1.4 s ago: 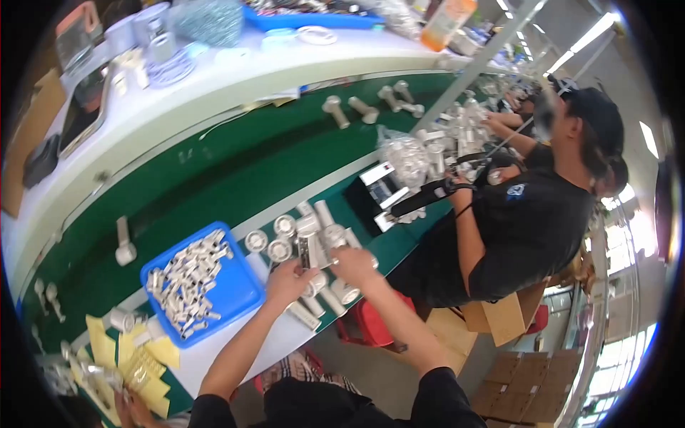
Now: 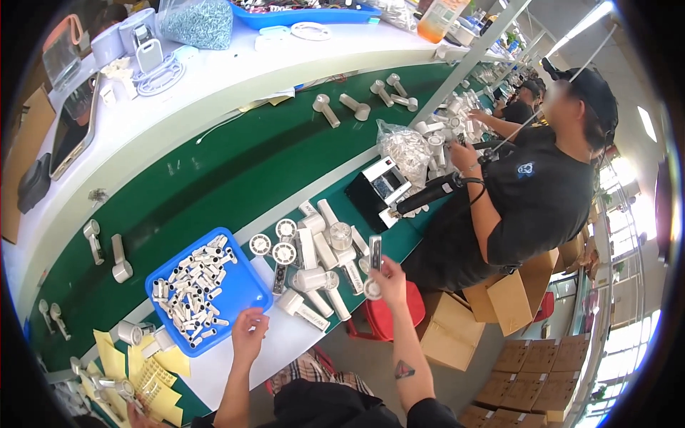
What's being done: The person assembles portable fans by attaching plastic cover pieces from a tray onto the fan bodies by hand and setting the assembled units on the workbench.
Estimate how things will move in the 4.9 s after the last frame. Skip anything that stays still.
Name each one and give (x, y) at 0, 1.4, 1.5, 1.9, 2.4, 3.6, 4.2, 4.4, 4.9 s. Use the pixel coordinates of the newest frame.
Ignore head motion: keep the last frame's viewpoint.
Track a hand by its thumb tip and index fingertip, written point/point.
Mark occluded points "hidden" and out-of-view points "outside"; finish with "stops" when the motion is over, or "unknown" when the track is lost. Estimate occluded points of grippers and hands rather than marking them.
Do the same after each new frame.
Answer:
small white plastic cover: hidden hidden hidden hidden hidden (219, 282) (246, 341) stops
left hand: (266, 321)/(259, 309) (223, 327)/(217, 318) (219, 330)/(219, 329) (200, 345)/(201, 342) (215, 343)/(209, 335) (248, 356)/(229, 343) (252, 356)/(234, 340) (251, 352)/(236, 336) (249, 347)/(241, 339)
right hand: (369, 274)/(378, 261) (381, 298)/(373, 292) (369, 313)/(361, 309) (301, 380)/(295, 367) (303, 338)/(300, 327) (224, 289)/(219, 282) (251, 340)/(243, 337) (252, 341)/(241, 338) (256, 342)/(249, 339)

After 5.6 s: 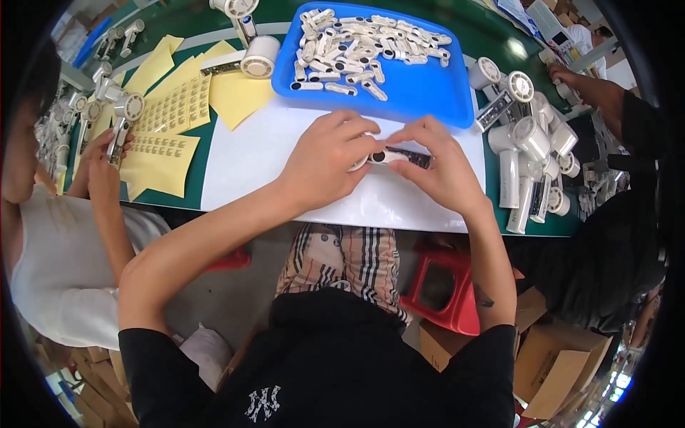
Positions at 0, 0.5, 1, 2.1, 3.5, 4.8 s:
white handheld fan: (381, 159) (378, 182) (369, 167) (437, 0) outside outside
white handheld fan: hidden hidden hidden hidden (580, 143) (366, 163)
small white plastic cover: (389, 156) (383, 181) (381, 169) hidden hidden hidden
left hand: (369, 168)/(378, 150) (374, 186)/(380, 159) (372, 172)/(378, 128) (404, 167)/(385, 172) (396, 165)/(392, 140) (354, 188)/(353, 124)
right hand: (395, 166)/(391, 137) (388, 193)/(388, 153) (383, 181)/(386, 141) (435, 11)/(449, 13) (561, 158)/(596, 132) (423, 88)/(424, 83)

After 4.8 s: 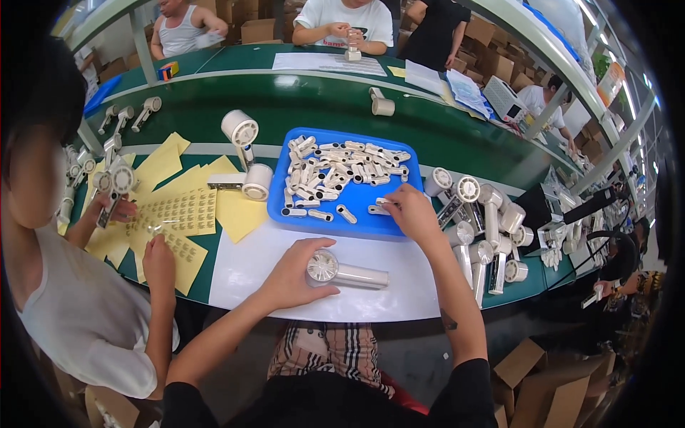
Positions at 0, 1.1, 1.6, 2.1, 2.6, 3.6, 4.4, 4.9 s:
white handheld fan: (342, 273) (344, 258) (355, 261) (357, 263) hidden hidden (389, 297) (377, 278)
small white plastic cover: (385, 201) (426, 357) (419, 313) (416, 300) (415, 293) (473, 347) (431, 365) (386, 267)
left hand: (334, 292)/(331, 243) (338, 264)/(327, 240) (343, 273)/(345, 252) (354, 274)/(365, 252) (301, 228)/(303, 204) (261, 258)/(259, 230) (416, 369)/(435, 345) (365, 252)/(374, 256)
right hand: (386, 205)/(387, 200) (434, 365)/(439, 338) (427, 321)/(434, 312) (403, 357)/(402, 355) (407, 321)/(404, 321) (468, 351)/(468, 347) (427, 369)/(423, 354) (389, 283)/(394, 259)

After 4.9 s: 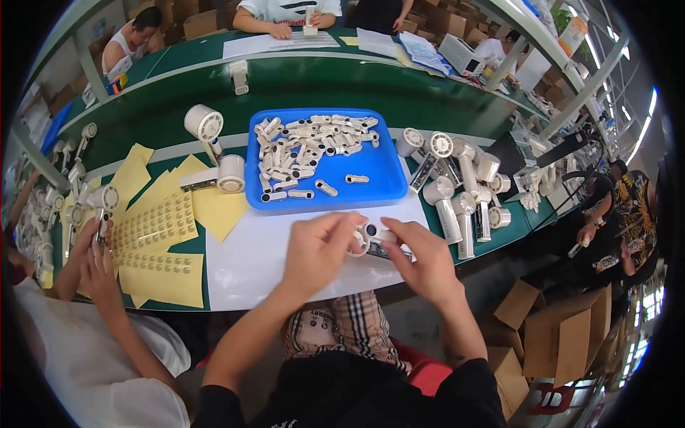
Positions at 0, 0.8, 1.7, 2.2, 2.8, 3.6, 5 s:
white handheld fan: (372, 245) (368, 244) (363, 259) (360, 264) (382, 181) (233, 86) (233, 86)
small white plastic cover: (379, 232) (372, 245) (364, 261) (360, 262) hidden hidden hidden
left hand: (355, 222)/(364, 224) (361, 258)/(368, 239) (360, 262)/(355, 243) (362, 267)/(358, 248) (377, 194)/(355, 168) (367, 238)/(364, 238) (335, 264)/(313, 220)
right hand: (384, 248)/(385, 224) (381, 254)/(378, 241) (368, 265)/(362, 238) (367, 266)/(361, 241) (364, 232)/(378, 172) (365, 98)/(369, 89) (361, 179)/(358, 174)

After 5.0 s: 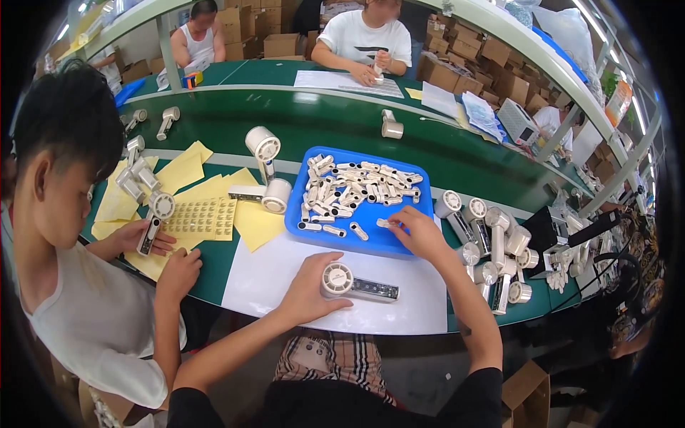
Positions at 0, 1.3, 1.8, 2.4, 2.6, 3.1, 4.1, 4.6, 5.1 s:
white handheld fan: (356, 286) (363, 279) (358, 290) (365, 280) (363, 280) (359, 279) (369, 287) (427, 198) (428, 131)
small white plastic cover: (386, 224) (368, 279) (365, 290) (379, 271) (375, 277) (368, 277) (366, 292) (429, 186) hidden
left hand: (347, 302)/(337, 256) (352, 288)/(361, 274) (347, 299)/(356, 282) (355, 291)/(361, 273) (355, 288)/(364, 268) (354, 286)/(365, 268) (361, 298)/(361, 276) (388, 255)/(375, 246) (395, 295)/(382, 299)
right hand: (393, 229)/(392, 224) (374, 286)/(374, 272) (366, 299)/(372, 285) (385, 281)/(386, 266) (383, 287)/(379, 273) (377, 284)/(374, 272) (367, 303)/(371, 272) (417, 232)/(434, 202) (427, 142)/(438, 132)

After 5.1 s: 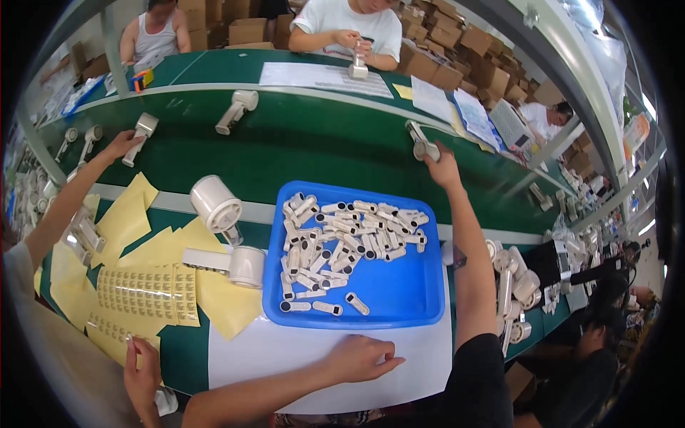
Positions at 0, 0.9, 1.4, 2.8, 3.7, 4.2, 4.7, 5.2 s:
white handheld fan: (421, 142) (302, 125) stops
white handheld fan: hidden (413, 318) (358, 361) (364, 365) (369, 381) (425, 359) (431, 166) (427, 146)
small white plastic cover: (358, 304) (353, 283) (352, 275) (368, 348) (368, 369) hidden hidden hidden
left hand: (399, 361)/(383, 363) (394, 362)/(399, 335) (339, 366)/(340, 338) (354, 359)/(359, 344) (358, 369)/(362, 353) (431, 362)/(409, 318) (411, 353)/(396, 350) (405, 346)/(396, 344)
right hand: (420, 158)/(432, 144) (430, 334)/(432, 311) (351, 282)/(359, 271) (377, 353)/(375, 345) (368, 374)/(366, 347) (388, 375)/(417, 321) (423, 179)/(436, 173) (450, 213)/(451, 210)

